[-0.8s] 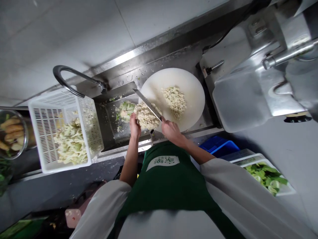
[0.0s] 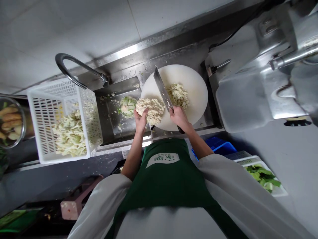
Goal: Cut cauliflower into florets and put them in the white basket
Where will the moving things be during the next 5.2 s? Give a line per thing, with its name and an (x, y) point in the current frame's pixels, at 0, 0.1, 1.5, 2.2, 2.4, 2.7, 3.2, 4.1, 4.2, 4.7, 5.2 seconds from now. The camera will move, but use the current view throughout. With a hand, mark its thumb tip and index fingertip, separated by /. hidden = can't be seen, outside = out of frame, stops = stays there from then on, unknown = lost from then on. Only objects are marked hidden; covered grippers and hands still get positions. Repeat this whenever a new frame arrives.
steel cleaver: (163, 92) (164, 91) (177, 102) (189, 95) (198, 95) (207, 103) (196, 101) (131, 155) (120, 165) (104, 205) (142, 149)
cauliflower head: (151, 110) (150, 111) (147, 96) (155, 98) stops
pile of cauliflower trimmings: (178, 96) (178, 96) (178, 96) (178, 96) (178, 96) (184, 94) (185, 97) (139, 131) (117, 159) (113, 203) hidden
left hand: (146, 109)/(140, 107) (145, 108)/(139, 107) (149, 111)/(146, 111) (172, 126)/(174, 119) (187, 122)/(179, 106) (190, 101)/(180, 88) (194, 104)/(187, 91) (145, 136)/(135, 130) (117, 169)/(108, 166) (104, 216)/(104, 215) (83, 156)/(68, 150)
right hand: (170, 109)/(170, 111) (172, 110)/(170, 110) (184, 117)/(185, 119) (205, 104)/(203, 104) (209, 108)/(210, 113) (211, 113)/(214, 118) (197, 113)/(200, 119) unknown

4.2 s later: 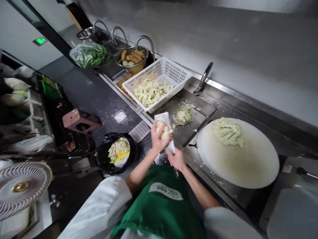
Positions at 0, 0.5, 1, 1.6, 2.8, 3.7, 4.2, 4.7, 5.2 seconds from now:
steel cleaver: (166, 135) (117, 141) (195, 146) (198, 137) (189, 132) (259, 175) (266, 145) (257, 158) (260, 188)
cauliflower head: (228, 132) (228, 132) (228, 132) (228, 132) (228, 132) (233, 131) (217, 124) (247, 116) (247, 128)
pile of cauliflower trimmings: (164, 130) (108, 147) hidden hidden hidden hidden hidden hidden hidden
heap of cut cauliflower florets: (152, 92) (152, 92) (152, 92) (155, 91) (157, 90) (154, 83) stops
left hand: (169, 135)/(166, 127) (97, 146)/(96, 145) (146, 104)/(146, 93) (159, 84)/(157, 75) (167, 80)/(168, 71) (233, 134)/(239, 125) (229, 127)/(227, 120) (262, 119)/(256, 113) (237, 125)/(233, 121)
right hand: (165, 151)/(168, 156) (121, 148)/(122, 149) (193, 161)/(194, 168) (188, 144)/(187, 152) (174, 133)/(172, 144) (245, 190)/(241, 193) (267, 166)/(265, 161) (262, 181)/(256, 181) (252, 195)/(248, 203)

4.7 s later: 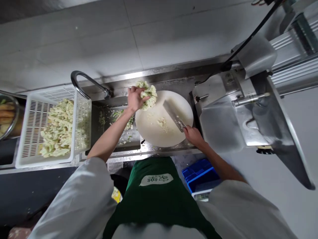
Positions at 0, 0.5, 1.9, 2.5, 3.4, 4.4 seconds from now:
steel cleaver: (175, 117) (190, 133) (114, 165) (179, 130) (182, 108) (175, 105)
cauliflower head: (146, 95) (157, 99) (157, 99) (160, 99) (162, 120) (162, 121)
handful of cauliflower crumbs: (161, 123) (161, 123) outside hidden hidden hidden
left hand: (148, 95)/(144, 92) (147, 107)/(145, 103) (62, 234)/(64, 230) (159, 101)/(157, 93) (168, 118)/(162, 114) (163, 120)/(161, 117)
right hand: (185, 130)/(185, 132) (189, 143)/(192, 149) (124, 176)/(128, 174) (184, 143)/(183, 144) (180, 124)/(180, 125) (176, 119)/(177, 120)

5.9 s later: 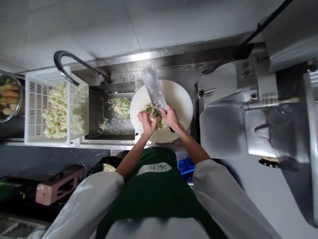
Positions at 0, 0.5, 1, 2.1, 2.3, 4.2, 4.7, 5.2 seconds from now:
steel cleaver: (156, 90) (165, 86) (160, 87) (162, 83) (158, 87) (166, 96) (176, 94) (154, 100)
cauliflower head: (153, 117) (152, 117) (151, 116) (154, 114) (154, 115) (158, 112) (157, 112) (146, 112)
left hand: (155, 118)/(151, 115) (155, 118)/(153, 112) (151, 112)/(148, 106) (155, 109)/(153, 110) (156, 109)/(154, 110) (158, 114)/(154, 106) (152, 112)/(148, 109) (142, 112)/(138, 110)
right hand: (161, 109)/(162, 109) (166, 106)/(168, 106) (163, 106)/(165, 106) (165, 105)/(167, 104) (161, 104)/(162, 104) (163, 111)/(164, 110) (170, 116)/(171, 113) (157, 123)/(157, 119)

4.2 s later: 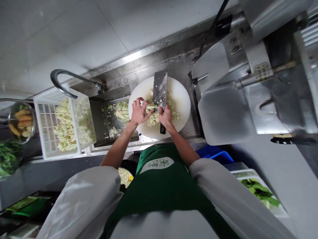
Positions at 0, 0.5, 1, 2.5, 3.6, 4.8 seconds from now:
steel cleaver: (160, 92) (168, 87) (147, 97) (131, 107) (130, 109) (151, 124)
cauliflower head: (153, 108) (151, 108) (142, 110) (136, 111) (136, 114) hidden
left hand: (155, 110)/(150, 103) (149, 109)/(144, 107) (139, 111)/(135, 111) (132, 116)/(130, 116) (134, 120)/(133, 121) unknown
right hand: (160, 107)/(161, 106) (166, 110)/(167, 107) (154, 120)/(155, 116) (144, 125)/(142, 120) (145, 124)/(143, 119) (158, 135)/(163, 133)

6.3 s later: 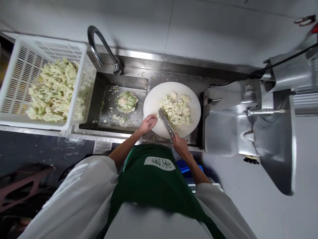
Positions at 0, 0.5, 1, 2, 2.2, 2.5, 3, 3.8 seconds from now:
steel cleaver: (167, 124) (167, 126) (171, 126) (166, 126) (163, 127) (160, 122) (162, 134) (168, 122)
small cauliflower floret: hidden hidden hidden hidden hidden hidden (173, 107) (156, 116)
left hand: (157, 122)/(158, 121) (156, 119)/(158, 118) (153, 108)/(153, 108) (154, 121)/(155, 118) (154, 120)/(154, 119) (153, 119)/(154, 119) (175, 110)/(173, 110) (155, 119)/(155, 118)
right hand: (173, 137)/(174, 138) (175, 140)/(176, 140) (179, 141)/(179, 141) (172, 141)/(173, 142) (171, 142)/(171, 142) (167, 136)/(167, 136) (171, 143)/(172, 143) (174, 136)/(175, 136)

